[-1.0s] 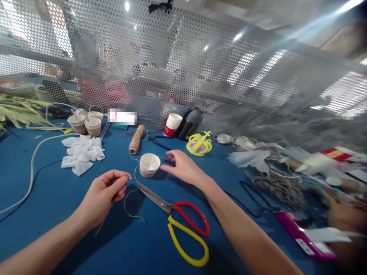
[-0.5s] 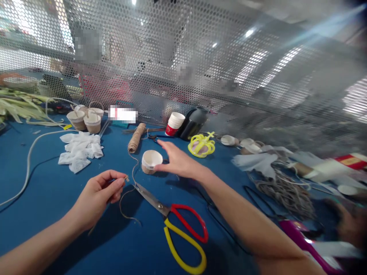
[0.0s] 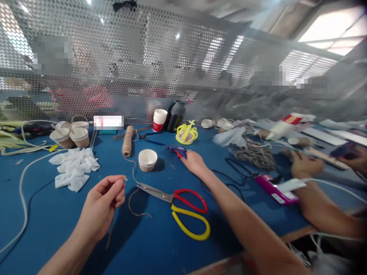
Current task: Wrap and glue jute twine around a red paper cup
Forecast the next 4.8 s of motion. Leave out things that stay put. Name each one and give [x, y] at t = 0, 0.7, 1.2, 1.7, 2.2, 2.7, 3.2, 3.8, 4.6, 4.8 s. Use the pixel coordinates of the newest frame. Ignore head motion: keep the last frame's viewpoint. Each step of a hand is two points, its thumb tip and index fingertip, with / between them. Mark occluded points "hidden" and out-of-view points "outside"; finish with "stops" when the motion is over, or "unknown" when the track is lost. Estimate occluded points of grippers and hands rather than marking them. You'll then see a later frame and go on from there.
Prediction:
twine-wrapped paper cup: [147, 160] [146, 143] stops
thin twine-wrapped wire: [116, 210] [120, 209] [118, 211] [118, 210] [117, 211] [113, 208] [113, 207] [112, 208] [115, 217] [118, 221]
left hand: [127, 180]/[125, 180] [131, 181]/[129, 182] [131, 182]/[129, 183] [131, 182]/[129, 183] [131, 183]/[130, 184] [126, 179]/[125, 179] [124, 180]/[122, 179] [124, 182]/[123, 180] [130, 184]/[128, 184] [133, 188]/[132, 188]
right hand: [179, 159]/[181, 155] [147, 149]/[147, 149] [152, 152]/[151, 150] [145, 156]/[146, 151] [151, 175]/[146, 171] [143, 158]/[143, 160] [164, 169]/[164, 171] [158, 161]/[159, 164] [154, 170]/[155, 171] [146, 178]/[141, 179]

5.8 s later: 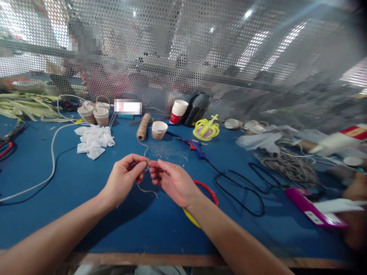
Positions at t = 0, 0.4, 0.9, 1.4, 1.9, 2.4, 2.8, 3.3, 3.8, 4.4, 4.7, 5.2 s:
thin twine-wrapped wire: [133, 183] [134, 183] [134, 183] [135, 184] [137, 184] [136, 185] [136, 184] [135, 185] [139, 191] [139, 190] [139, 189] [137, 186]
left hand: [148, 162]/[148, 162] [148, 164]/[148, 164] [149, 165]/[147, 162] [151, 165]/[145, 168] [155, 165]/[147, 170] [153, 165]/[146, 169] [151, 167]/[144, 170] [153, 168]/[142, 169] [157, 170]/[151, 180] [157, 171]/[152, 180] [155, 170]/[151, 177] [149, 168]/[146, 173]

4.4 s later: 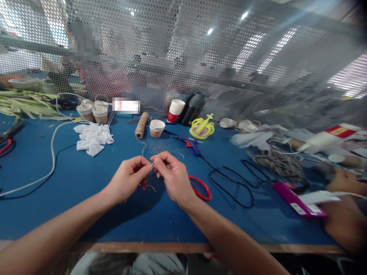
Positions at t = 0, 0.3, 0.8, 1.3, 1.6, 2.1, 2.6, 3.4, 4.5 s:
left hand: [155, 165]/[151, 173] [153, 164]/[150, 171] [148, 162]/[145, 167] [147, 161]/[143, 167] [146, 159]/[142, 165] [148, 161]/[142, 167] [156, 165]/[153, 175] [150, 160]/[146, 168] [152, 161]/[148, 170]
right hand: [154, 158]/[153, 162] [154, 158]/[150, 158] [152, 160]/[147, 152] [154, 160]/[147, 152] [154, 160]/[146, 151] [154, 159]/[147, 156] [156, 157]/[151, 160] [161, 152]/[149, 153] [159, 156]/[151, 161]

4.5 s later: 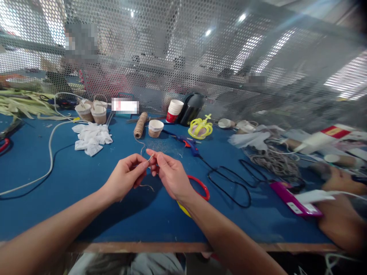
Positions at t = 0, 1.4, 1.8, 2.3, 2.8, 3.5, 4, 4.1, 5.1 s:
thin twine-wrapped wire: [135, 180] [137, 179] [137, 181] [118, 166] [116, 165] [114, 165] stops
left hand: [150, 161]/[146, 169] [148, 166]/[146, 170] [150, 167]/[148, 172] [133, 162]/[130, 161] [133, 157]/[132, 155] [137, 162]/[133, 162] [142, 175]/[139, 172] [142, 174]/[138, 171] [124, 156]/[122, 156]
right hand: [157, 155]/[149, 161] [161, 150]/[149, 157] [158, 152]/[151, 159] [155, 155]/[154, 160] [151, 161]/[151, 160] [158, 155]/[158, 154] [169, 151]/[170, 156] [168, 162]/[170, 161] [196, 151]/[193, 159]

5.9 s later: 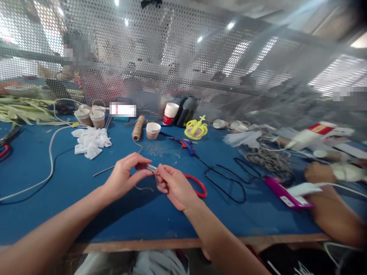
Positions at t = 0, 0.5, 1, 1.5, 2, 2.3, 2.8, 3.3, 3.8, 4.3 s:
left hand: [149, 168]/[150, 163] [150, 172]/[152, 173] [145, 165]/[143, 171] [147, 168]/[144, 173] [148, 171]/[146, 175] [148, 171]/[146, 176] [147, 169]/[145, 173] [150, 171]/[153, 170] [141, 160]/[140, 165] [129, 146]/[126, 155]
right hand: [157, 164]/[157, 176] [156, 167]/[156, 176] [171, 156]/[168, 159] [178, 158]/[177, 160] [177, 161]/[176, 163] [182, 155]/[181, 157] [169, 155]/[170, 158] [149, 171]/[150, 173] [155, 164]/[152, 167] [167, 175]/[166, 172]

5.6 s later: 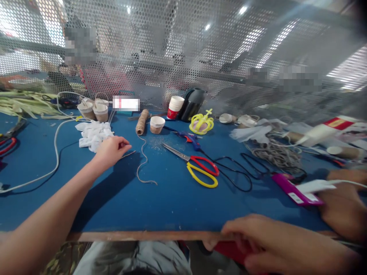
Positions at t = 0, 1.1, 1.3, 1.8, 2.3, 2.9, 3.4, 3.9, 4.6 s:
thin twine-wrapped wire: [117, 160] [133, 157] [144, 169] [144, 165] [156, 152] [152, 158] [154, 157] [155, 155] [156, 159]
left hand: [131, 147]/[129, 148] [138, 154]/[135, 157] [154, 161]/[147, 166] [155, 157]/[147, 162] [150, 157]/[151, 163] [150, 161]/[150, 158] [152, 160]/[147, 169] [150, 159]/[145, 169] [155, 161]/[153, 169]

